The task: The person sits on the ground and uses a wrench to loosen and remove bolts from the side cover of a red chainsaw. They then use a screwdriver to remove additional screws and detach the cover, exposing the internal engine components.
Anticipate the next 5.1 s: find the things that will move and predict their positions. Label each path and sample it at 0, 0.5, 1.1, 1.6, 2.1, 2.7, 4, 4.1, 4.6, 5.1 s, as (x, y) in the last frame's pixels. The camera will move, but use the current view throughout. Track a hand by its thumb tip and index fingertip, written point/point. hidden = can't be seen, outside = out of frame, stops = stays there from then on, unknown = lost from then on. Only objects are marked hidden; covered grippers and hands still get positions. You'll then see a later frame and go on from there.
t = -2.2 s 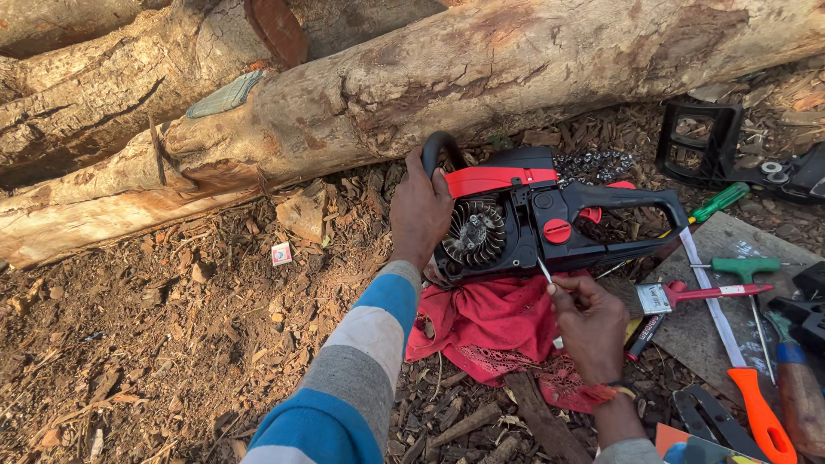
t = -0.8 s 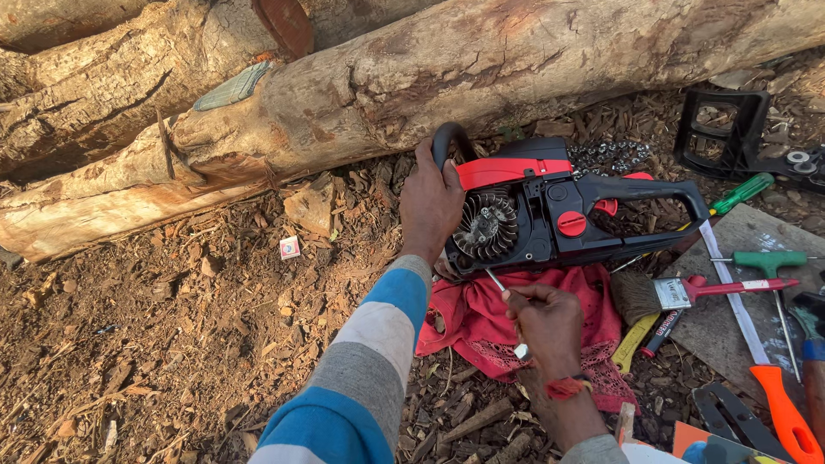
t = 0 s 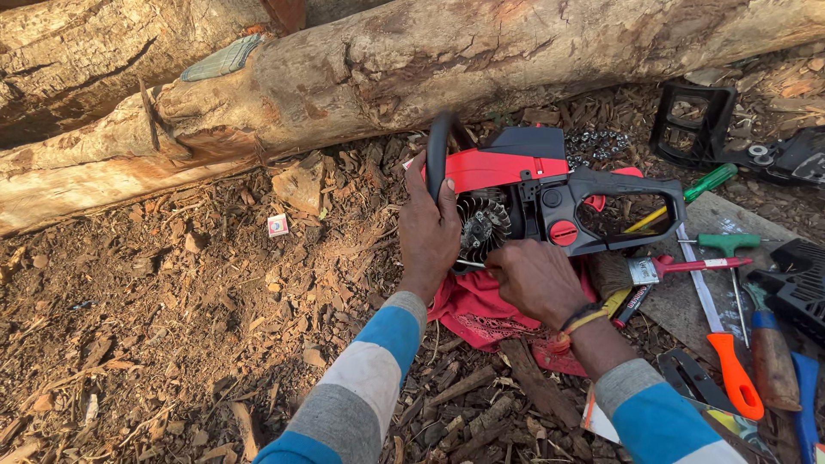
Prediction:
metal socket wrench with screwdriver tip: (485, 266) (473, 270) (486, 277) (489, 290) (468, 270) (493, 287) (487, 277) (486, 278) (485, 285) (474, 265)
left hand: (447, 179)/(421, 151) (445, 178)/(421, 154) (448, 174)/(427, 150) (447, 175)/(426, 150) (448, 178)/(426, 159) (447, 178)/(427, 161) (449, 176)/(430, 160) (449, 178)/(430, 162) (449, 179)/(426, 160) (451, 184)/(432, 169)
right hand: (501, 276)/(495, 272) (490, 269)/(488, 266) (487, 277)/(486, 272) (486, 281)/(483, 282) (482, 270)/(481, 262) (489, 277)/(487, 279) (491, 275)/(488, 271) (490, 277)/(487, 272) (490, 288)/(487, 282) (492, 268)/(496, 256)

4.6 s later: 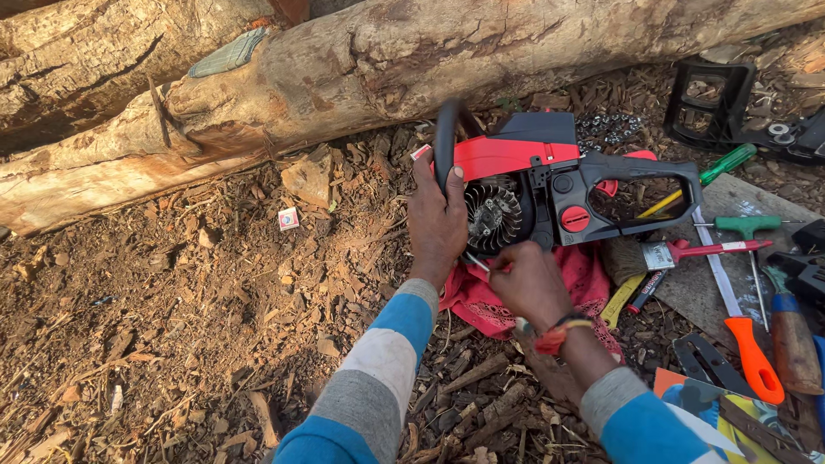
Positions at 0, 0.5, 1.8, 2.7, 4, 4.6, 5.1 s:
metal socket wrench with screwdriver tip: (491, 273) (481, 253) (481, 252) (489, 263) (538, 287) (529, 287) (540, 277)
left hand: (455, 166)/(432, 148) (457, 172)/(437, 157) (455, 174)/(435, 158) (458, 179)/(438, 161) (463, 186)/(447, 168) stops
right hand: (497, 276)/(494, 270) (499, 255)/(502, 244) (494, 243)/(493, 238) (505, 260)/(502, 255) (525, 275)/(510, 268) (515, 272)/(503, 267) (557, 286)/(549, 279)

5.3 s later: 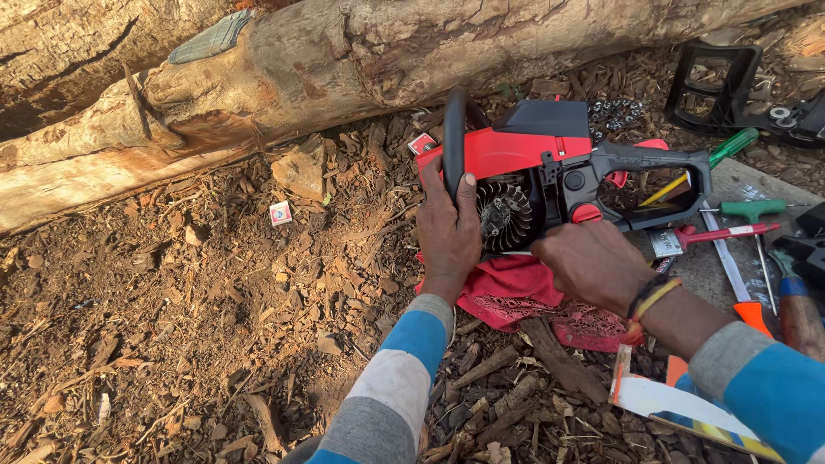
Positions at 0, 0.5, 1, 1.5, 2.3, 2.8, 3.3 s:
right hand: (560, 265)/(549, 256) (552, 262)/(542, 253) (546, 277)/(540, 271) (538, 266)/(531, 260) (554, 257)/(538, 253) (543, 261)/(531, 252) (545, 259)/(533, 254)

